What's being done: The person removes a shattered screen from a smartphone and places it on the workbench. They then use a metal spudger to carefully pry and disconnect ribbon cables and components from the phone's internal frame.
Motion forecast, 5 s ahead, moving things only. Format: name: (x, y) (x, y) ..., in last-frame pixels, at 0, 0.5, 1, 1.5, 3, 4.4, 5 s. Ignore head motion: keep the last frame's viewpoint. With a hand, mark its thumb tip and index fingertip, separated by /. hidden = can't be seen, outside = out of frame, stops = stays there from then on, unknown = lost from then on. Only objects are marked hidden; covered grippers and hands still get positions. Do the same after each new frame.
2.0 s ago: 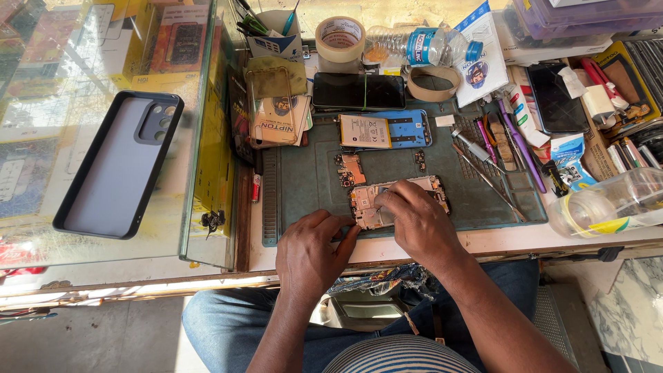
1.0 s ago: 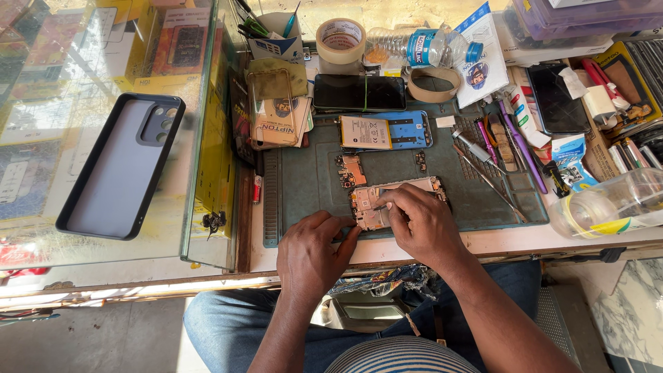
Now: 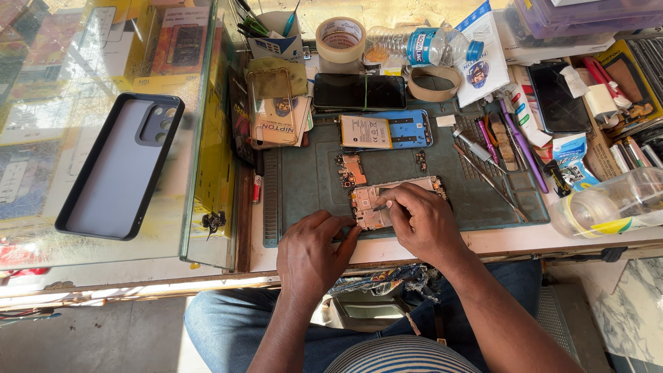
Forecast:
right hand: (393, 203)/(384, 204) (393, 203)/(385, 202) (392, 203)/(384, 203) (395, 201)/(386, 200) (391, 217)/(387, 209) (388, 210)/(384, 204) (390, 209)/(383, 202)

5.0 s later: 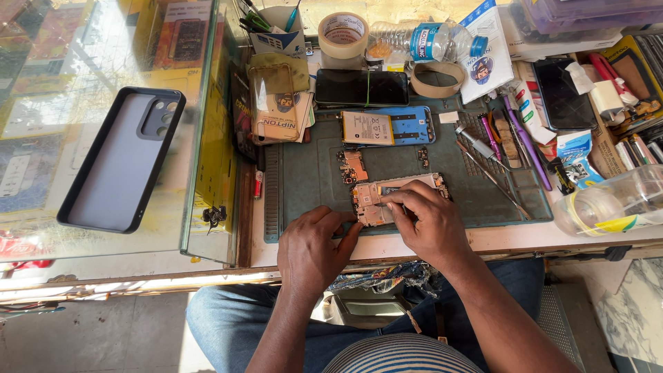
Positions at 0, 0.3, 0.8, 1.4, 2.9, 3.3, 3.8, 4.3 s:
left hand: (356, 227)/(349, 222) (356, 226)/(349, 221) (357, 227)/(349, 221) (356, 228)/(349, 221) (366, 237)/(357, 214) (366, 238)/(358, 215) (365, 238)/(361, 216) (367, 242)/(365, 219)
right hand: (391, 206)/(385, 199) (388, 206)/(382, 200) (391, 206)/(385, 200) (391, 208)/(387, 204) (389, 216)/(387, 208) stops

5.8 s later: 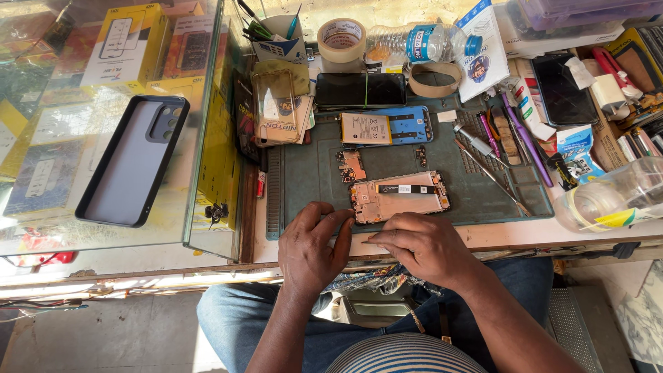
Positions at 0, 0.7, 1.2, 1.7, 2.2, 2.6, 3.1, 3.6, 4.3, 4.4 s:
small thin metal spudger blade: (370, 242) (372, 234) (379, 206) stops
left hand: (347, 222)/(346, 213) (363, 240)/(356, 235) (363, 241)/(358, 232) (367, 249)/(357, 231) (361, 244)/(363, 235) (360, 239)/(361, 232) (365, 241)/(358, 235) (359, 237)/(355, 230) (361, 238)/(358, 224) (364, 238)/(360, 217)
right hand: (381, 246)/(374, 240) (386, 237)/(379, 230) (390, 209)/(384, 203) stops

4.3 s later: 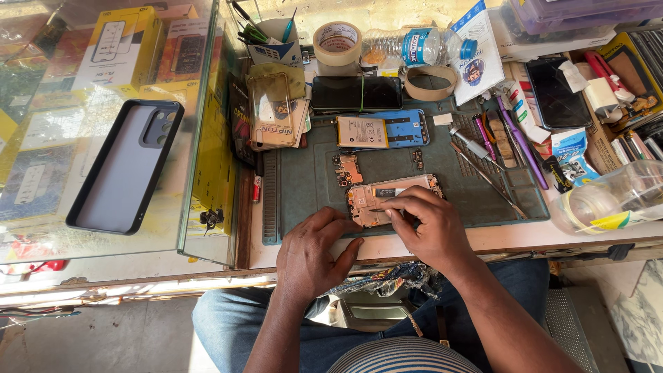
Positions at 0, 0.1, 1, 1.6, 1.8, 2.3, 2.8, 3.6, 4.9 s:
small thin metal spudger blade: (377, 210) (378, 210) (375, 214) (376, 215) (377, 219) (368, 246) (370, 243) (371, 239) (377, 213)
left hand: (358, 242)/(355, 229) (361, 242)/(357, 221) (370, 246)/(361, 216) (371, 246)/(361, 218) (373, 249)/(361, 222) (349, 253)/(351, 249) (363, 250)/(345, 249) (367, 252)/(350, 243) (354, 246)/(356, 238)
right hand: (388, 213)/(385, 207) (389, 212)/(385, 205) (385, 216)/(383, 210) (386, 214)/(382, 209) (386, 221)/(381, 217) (381, 246)/(375, 242) (383, 246)/(375, 241) (386, 242)/(378, 235) (389, 218)/(385, 212)

